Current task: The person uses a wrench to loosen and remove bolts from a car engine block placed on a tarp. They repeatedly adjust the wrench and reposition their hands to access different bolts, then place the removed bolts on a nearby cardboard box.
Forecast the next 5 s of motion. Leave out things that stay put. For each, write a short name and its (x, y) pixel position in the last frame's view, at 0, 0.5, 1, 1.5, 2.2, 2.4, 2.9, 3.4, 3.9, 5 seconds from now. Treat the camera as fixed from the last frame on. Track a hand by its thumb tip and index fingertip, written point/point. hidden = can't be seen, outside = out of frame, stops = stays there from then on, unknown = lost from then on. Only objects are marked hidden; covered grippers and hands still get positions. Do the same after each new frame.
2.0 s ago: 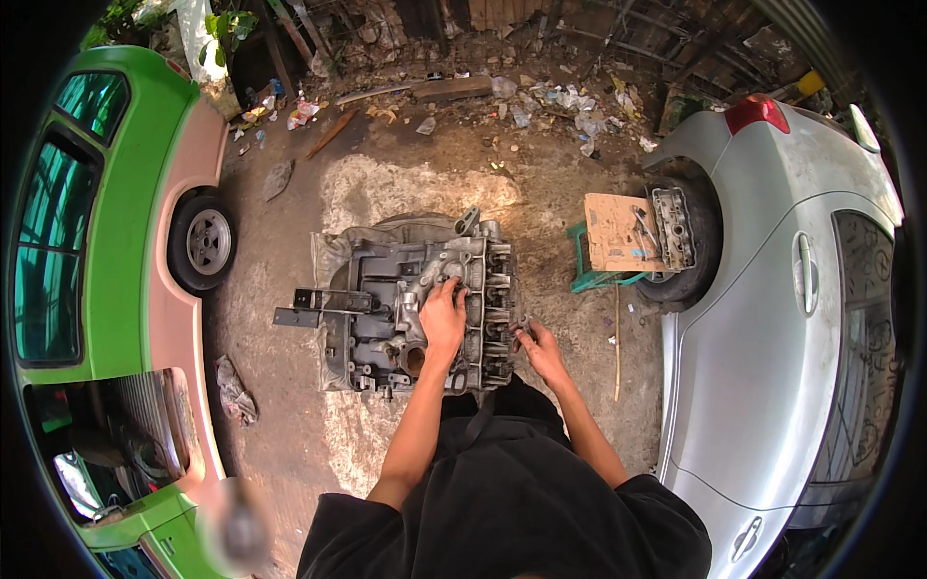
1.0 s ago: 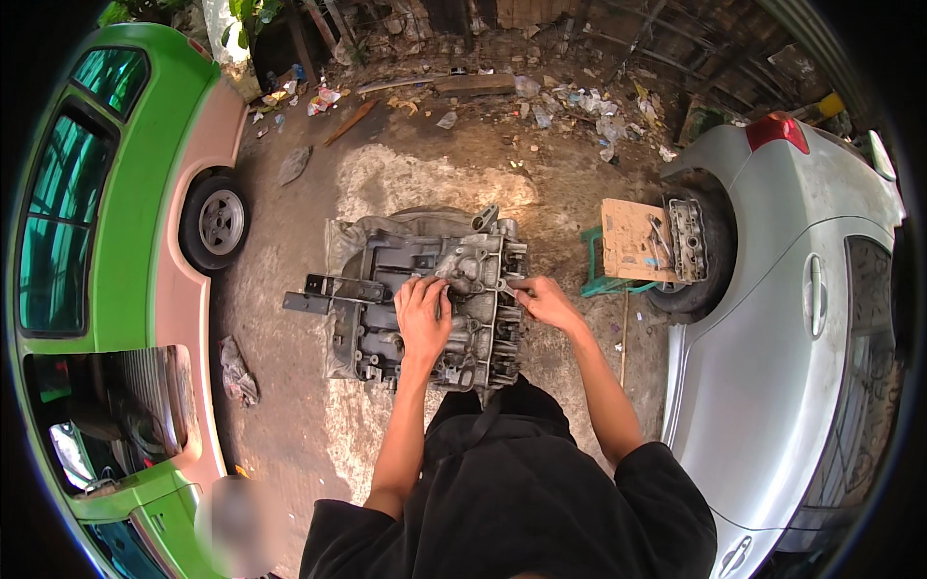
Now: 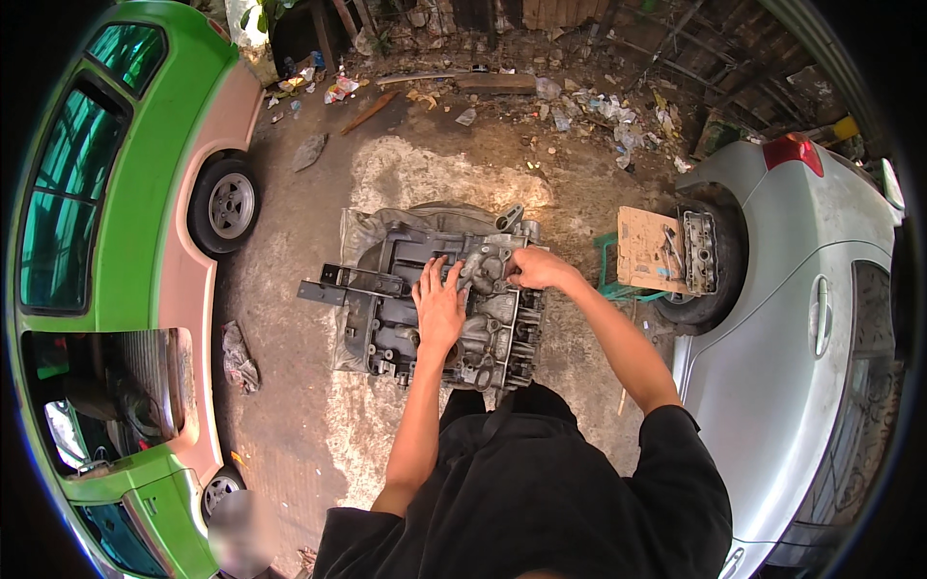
metal socket wrench: (511, 275) (489, 315) (525, 277) (515, 266) (519, 310) (529, 275) (511, 271) (498, 312) (528, 282) (498, 313)
left hand: (462, 292)/(458, 262) (463, 291)/(459, 263) (463, 291)/(460, 262) (464, 291)/(461, 262) (463, 291)/(462, 261) (463, 292)/(462, 261) (459, 310)/(457, 273) stops
right hand: (509, 282)/(513, 278) (489, 302)/(492, 306) (519, 283)/(525, 279) (510, 282)/(514, 274) (509, 290)/(512, 293) (522, 276)/(527, 271) (511, 283)/(512, 276) (494, 293)/(503, 298) (523, 285)/(524, 282) (496, 291)/(505, 295)

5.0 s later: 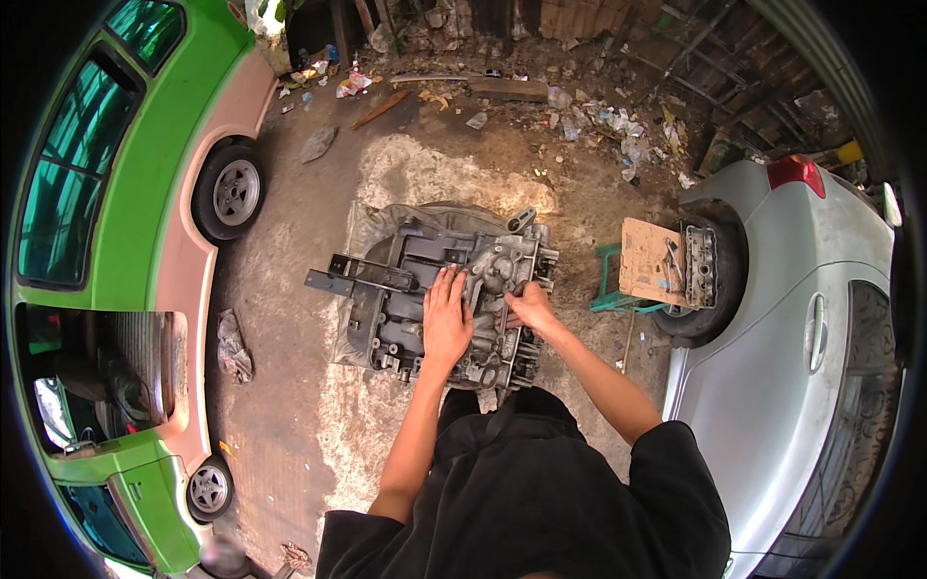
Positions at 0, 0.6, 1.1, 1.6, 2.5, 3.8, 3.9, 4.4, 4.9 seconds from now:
metal socket wrench: (504, 314) (531, 274) (519, 267) (519, 283) (530, 276) (509, 312) (524, 311) (520, 270) (514, 287)
right hand: (503, 291)/(512, 297) (525, 283)/(527, 280) (516, 282)/(519, 275) (515, 290)/(522, 290) (522, 278)/(526, 279) (507, 294)/(509, 299) (513, 290)/(514, 293) (515, 284)/(522, 274) (505, 286)/(519, 288)

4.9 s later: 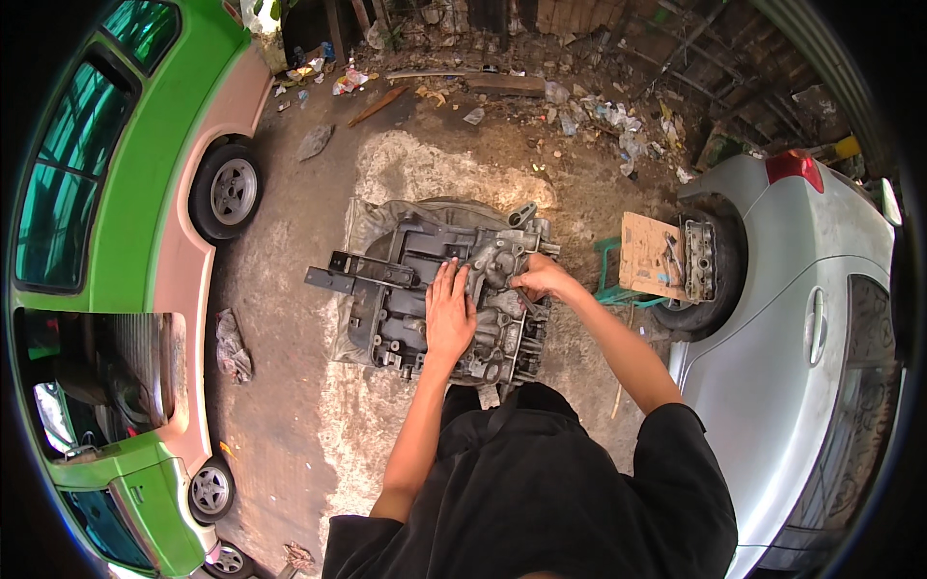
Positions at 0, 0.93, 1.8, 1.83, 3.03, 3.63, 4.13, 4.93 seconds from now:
metal socket wrench: (516, 282) (529, 266) (506, 305) (506, 305) (515, 264) (522, 295) (510, 310) (525, 264)

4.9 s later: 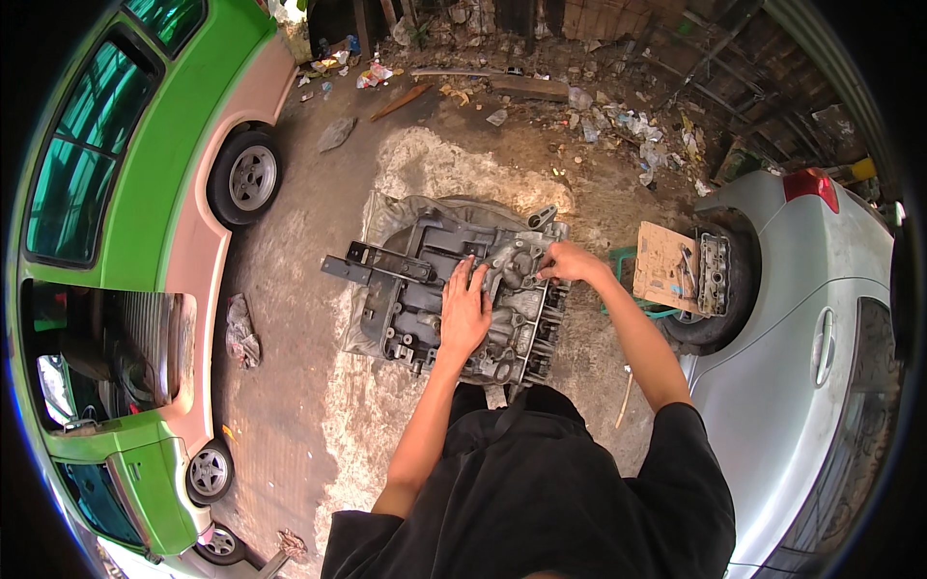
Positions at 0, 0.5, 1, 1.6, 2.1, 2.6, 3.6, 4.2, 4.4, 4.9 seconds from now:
metal socket wrench: (542, 266) (531, 268) (528, 304) (552, 269) (538, 264) (535, 291) (541, 266) (530, 284) (531, 299) (528, 306)
right hand: (536, 277)/(543, 274) (529, 281)/(534, 272) (518, 284)/(532, 299) (540, 272)/(549, 270) (534, 281)/(541, 270) (524, 285)/(536, 290) (533, 279)/(540, 270) (526, 291)/(540, 282) (520, 286)/(538, 293) (522, 290)/(531, 296)

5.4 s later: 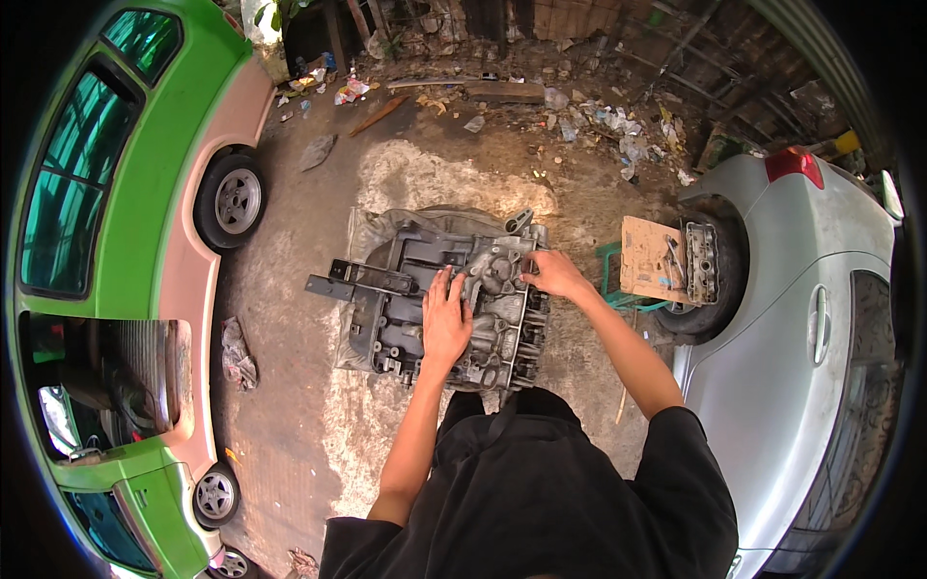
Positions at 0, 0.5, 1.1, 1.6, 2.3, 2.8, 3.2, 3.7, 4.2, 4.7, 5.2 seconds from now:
metal socket wrench: (527, 269) (516, 273) (508, 306) (525, 288) (520, 268) (509, 270) (520, 286) (521, 316) (529, 272) (525, 265) (513, 273)
right hand: (520, 279)/(527, 270) (514, 285)/(516, 272) (504, 290)/(515, 296) (517, 287)/(521, 287) (520, 279)/(522, 270) (517, 281)/(514, 270) (515, 290)/(525, 284) (513, 299)/(516, 296) (526, 279)/(525, 275) (523, 278)/(522, 271) (515, 287)/(523, 277)

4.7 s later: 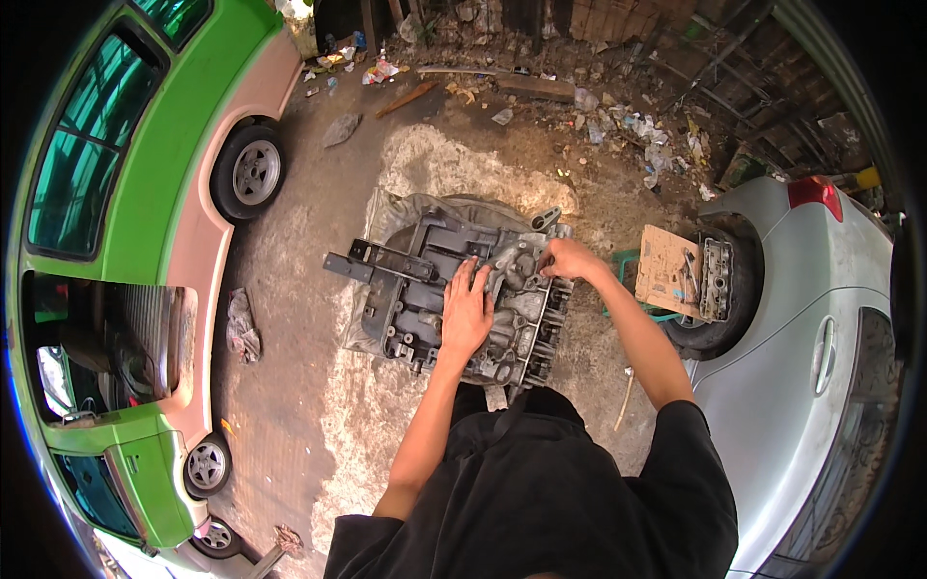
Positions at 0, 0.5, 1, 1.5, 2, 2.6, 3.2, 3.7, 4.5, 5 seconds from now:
metal socket wrench: (546, 263) (534, 270) (526, 307) (555, 271) (543, 266) (544, 301) (549, 287) (546, 267) (532, 310) (547, 289)
right hand: (543, 276)/(542, 269) (535, 284)/(543, 275) (522, 293)/(534, 302) (546, 278)/(551, 274) (537, 280)/(543, 272) (529, 291)/(545, 290) (538, 282)/(542, 275) (540, 279)/(545, 272) (528, 292)/(533, 297) (541, 287)/(543, 283)

